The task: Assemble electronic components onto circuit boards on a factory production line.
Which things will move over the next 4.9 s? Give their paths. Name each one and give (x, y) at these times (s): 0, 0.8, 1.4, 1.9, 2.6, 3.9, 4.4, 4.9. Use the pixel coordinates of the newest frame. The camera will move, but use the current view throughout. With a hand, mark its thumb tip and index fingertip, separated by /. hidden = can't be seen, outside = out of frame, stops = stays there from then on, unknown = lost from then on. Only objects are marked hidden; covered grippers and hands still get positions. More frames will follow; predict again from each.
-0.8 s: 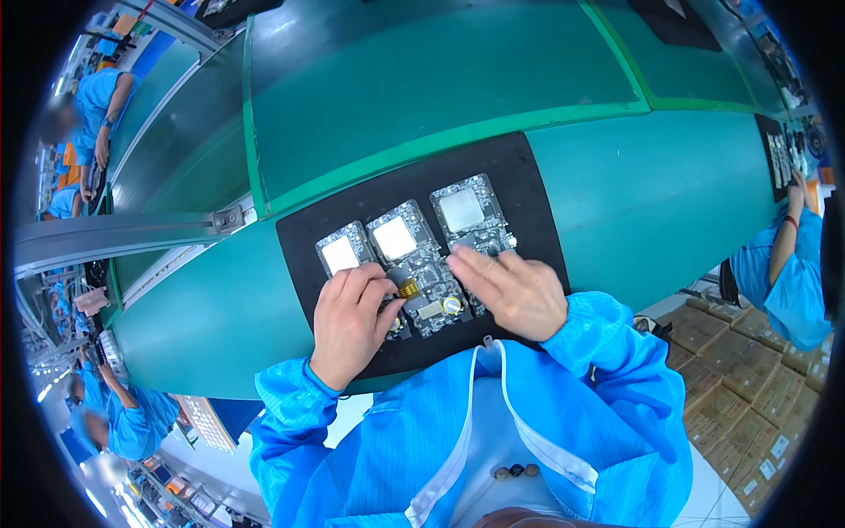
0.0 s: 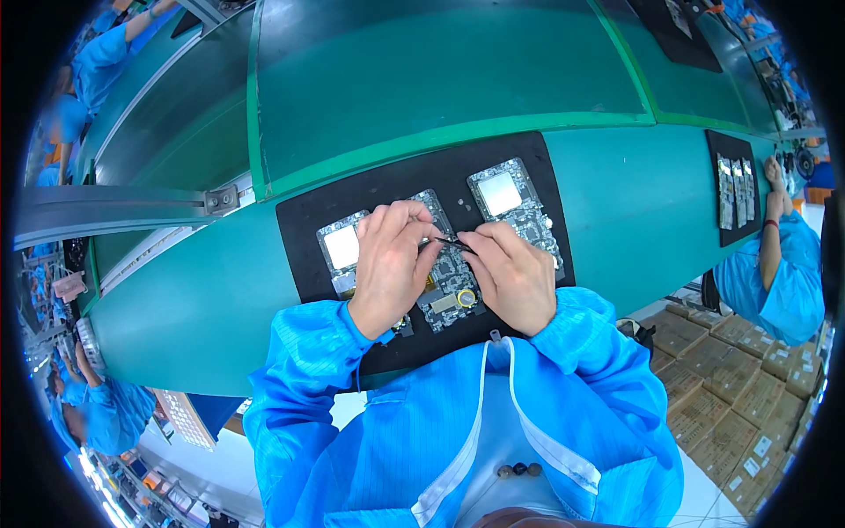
circuit board with metal shield: (438, 261) (438, 261) (438, 261) (438, 261) (429, 255) (450, 237) stops
black tweezers: (461, 246) (475, 233) hidden hidden hidden (408, 258) stops
left hand: (435, 247)/(432, 239) (437, 250)/(433, 243) (436, 250)/(433, 244) (437, 250)/(436, 244) (367, 254)/(358, 241) (377, 268)/(371, 262) unknown
right hand: (473, 259)/(463, 234) (483, 258)/(475, 223) (494, 280)/(470, 239) (485, 288)/(470, 239) (438, 328)/(404, 304) (447, 286)/(408, 256) stops

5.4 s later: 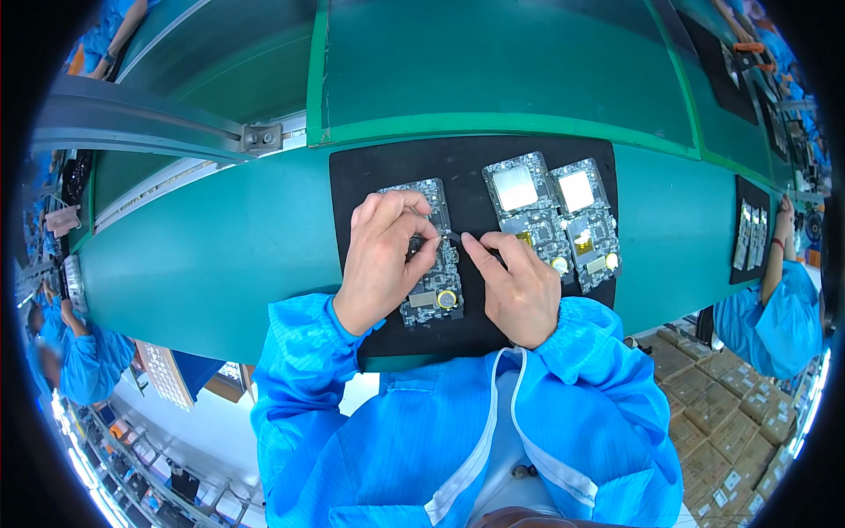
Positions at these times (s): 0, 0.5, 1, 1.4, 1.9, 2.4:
black foam mat: (474, 246) (474, 246) (474, 246) (474, 246) (500, 236) (508, 138)
circuit board with metal shield: (586, 224) (586, 224) (586, 224) (586, 224) (607, 224) (617, 138)
circuit board with metal shield: (528, 222) (528, 222) (528, 222) (528, 222) (545, 221) (549, 110)
circuit board with metal shield: (424, 252) (424, 252) (424, 252) (424, 252) (440, 246) (446, 115)
black tweezers: (463, 238) hidden hidden hidden (645, 237) (650, 168)
right hand: (496, 274)/(467, 236) (484, 283)/(465, 243) (571, 242)/(583, 208) (594, 258)/(615, 238) (619, 247)/(616, 227) (641, 175)/(624, 155)

